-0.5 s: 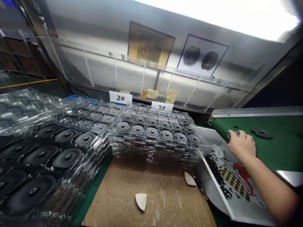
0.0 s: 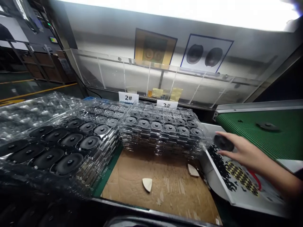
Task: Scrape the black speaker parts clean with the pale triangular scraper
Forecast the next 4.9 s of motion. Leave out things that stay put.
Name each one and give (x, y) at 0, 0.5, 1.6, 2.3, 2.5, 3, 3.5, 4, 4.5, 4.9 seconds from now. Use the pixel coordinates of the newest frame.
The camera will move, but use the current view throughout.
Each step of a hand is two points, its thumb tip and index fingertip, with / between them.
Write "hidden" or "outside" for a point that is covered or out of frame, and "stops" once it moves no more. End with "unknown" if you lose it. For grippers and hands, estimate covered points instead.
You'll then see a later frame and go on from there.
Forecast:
black speaker part: (223, 143) (159, 196) (145, 158) (145, 170) (142, 174) (146, 170) (147, 175) (147, 179) (142, 180) (133, 179)
pale triangular scraper: (147, 184) (147, 184) (153, 178) (147, 167) (144, 178) (150, 162) (144, 164) (159, 166) (140, 165) (151, 168)
right hand: (217, 150)/(216, 133) (161, 218)/(154, 181) (153, 182)/(149, 174) (148, 171)/(143, 163) (146, 179)/(141, 169) (154, 173)/(148, 169) (152, 168)/(145, 169) (157, 173)/(152, 168) (145, 171)/(136, 171) (151, 171)/(146, 169)

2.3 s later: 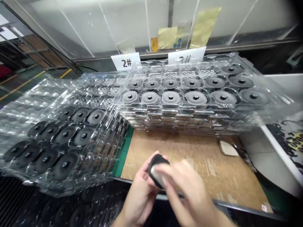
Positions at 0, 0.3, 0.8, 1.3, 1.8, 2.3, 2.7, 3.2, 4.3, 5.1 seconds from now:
black speaker part: (159, 169) (153, 182) (159, 178) (161, 182) (163, 186) (153, 196) (141, 190) (145, 183) (150, 193) (150, 191)
pale triangular scraper: (159, 176) (155, 199) (163, 164) (156, 160) (179, 160) (147, 178) (167, 161) (146, 181) (154, 162) (154, 182)
left hand: (161, 172)/(160, 155) (155, 188)/(155, 160) (156, 183)/(159, 162) unknown
right hand: (163, 179)/(153, 168) (160, 193)/(149, 181) (172, 186)/(161, 175) (168, 165)/(158, 167) (178, 171)/(169, 162) (155, 191)/(141, 188) (168, 165)/(160, 162) (163, 187)/(156, 170) (166, 170)/(154, 166) (165, 185)/(147, 184)

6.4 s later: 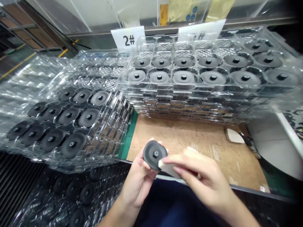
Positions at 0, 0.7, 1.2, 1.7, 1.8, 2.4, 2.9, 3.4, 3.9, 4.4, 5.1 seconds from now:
black speaker part: (155, 155) (160, 160) (171, 172) (171, 182) (175, 185) (178, 200) (168, 183) (162, 161) (166, 167) (172, 188) (169, 187)
pale triangular scraper: (168, 168) (163, 169) (169, 163) (181, 158) (195, 150) (177, 181) (176, 158) (161, 178) (182, 169) (168, 152) (156, 170)
left hand: (153, 162)/(152, 142) (167, 164)/(164, 146) (178, 173)/(176, 149) (174, 179)/(182, 164) (179, 181)/(189, 170) (183, 190)/(194, 200) (162, 173)/(179, 168) (165, 166)/(165, 148) (170, 182)/(166, 150) (175, 180)/(186, 172) (170, 177)/(172, 158)
right hand: (179, 164)/(167, 157) (164, 168)/(151, 162) (185, 174)/(169, 171) (186, 157)/(180, 153) (195, 157)/(187, 149) (178, 202)/(168, 205) (180, 156)/(173, 154) (169, 177)/(157, 167) (187, 177)/(173, 164) (179, 158)/(167, 157) (180, 173)/(162, 170)

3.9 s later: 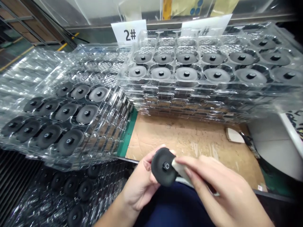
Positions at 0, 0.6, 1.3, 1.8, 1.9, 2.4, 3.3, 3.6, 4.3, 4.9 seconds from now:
black speaker part: (165, 166) (170, 188) (167, 187) (157, 159) (160, 160) (155, 167) (157, 179) (152, 174) (162, 168) hidden
pale triangular scraper: (181, 169) (167, 151) (155, 169) (177, 152) (172, 153) (158, 185) (165, 148) stops
left hand: (169, 182)/(165, 149) (174, 179)/(185, 172) (169, 177)/(172, 157) (153, 166)/(156, 145) (156, 165)/(158, 146) (163, 175)/(161, 151) (155, 174)/(164, 161) (134, 165)/(159, 158) (161, 186)/(147, 150) unknown
right hand: (186, 177)/(172, 164) (179, 157)/(166, 156) (180, 173)/(162, 170) (177, 155)/(171, 150) (177, 158)/(169, 147) (165, 184)/(152, 177) (168, 144)/(163, 142) (173, 150)/(166, 146) (179, 171)/(170, 159) outside

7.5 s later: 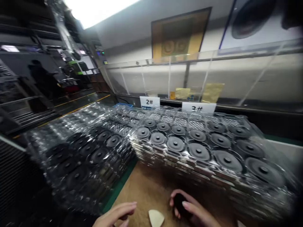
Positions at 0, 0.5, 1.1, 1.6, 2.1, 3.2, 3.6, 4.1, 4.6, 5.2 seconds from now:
black speaker part: (181, 205) (161, 221) outside (122, 214) (124, 224) outside (141, 220) (140, 213) (136, 223) outside
pale triangular scraper: (156, 218) (156, 218) (156, 218) (149, 214) (125, 204) (140, 212) (163, 223) (159, 226) outside outside

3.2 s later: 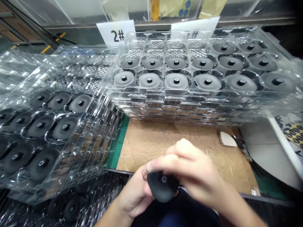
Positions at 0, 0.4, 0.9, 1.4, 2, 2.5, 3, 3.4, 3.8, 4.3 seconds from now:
black speaker part: (163, 182) (154, 169) (148, 160) (149, 172) (153, 181) (157, 166) (152, 156) (148, 154) (150, 167) (154, 174)
pale triangular scraper: (152, 166) (168, 155) (166, 159) (154, 196) (156, 201) (176, 169) (163, 164) (168, 164) (154, 183) (159, 179)
left hand: (167, 192)/(171, 169) (141, 176)/(158, 154) (140, 162)/(145, 147) (153, 175)/(153, 155) (157, 191)/(157, 158) (160, 175)/(154, 147) (147, 159)/(144, 141) (140, 157)/(147, 143) (150, 171)/(150, 150) (151, 178)/(156, 155)
right hand: (169, 173)/(154, 175) (173, 162)/(169, 152) (168, 160)/(163, 153) (152, 190)/(138, 186) (165, 203)/(149, 196) (179, 184)/(167, 174) (170, 161)/(161, 156) (169, 164)/(164, 161) (152, 184)/(138, 182) (182, 198)/(162, 191)

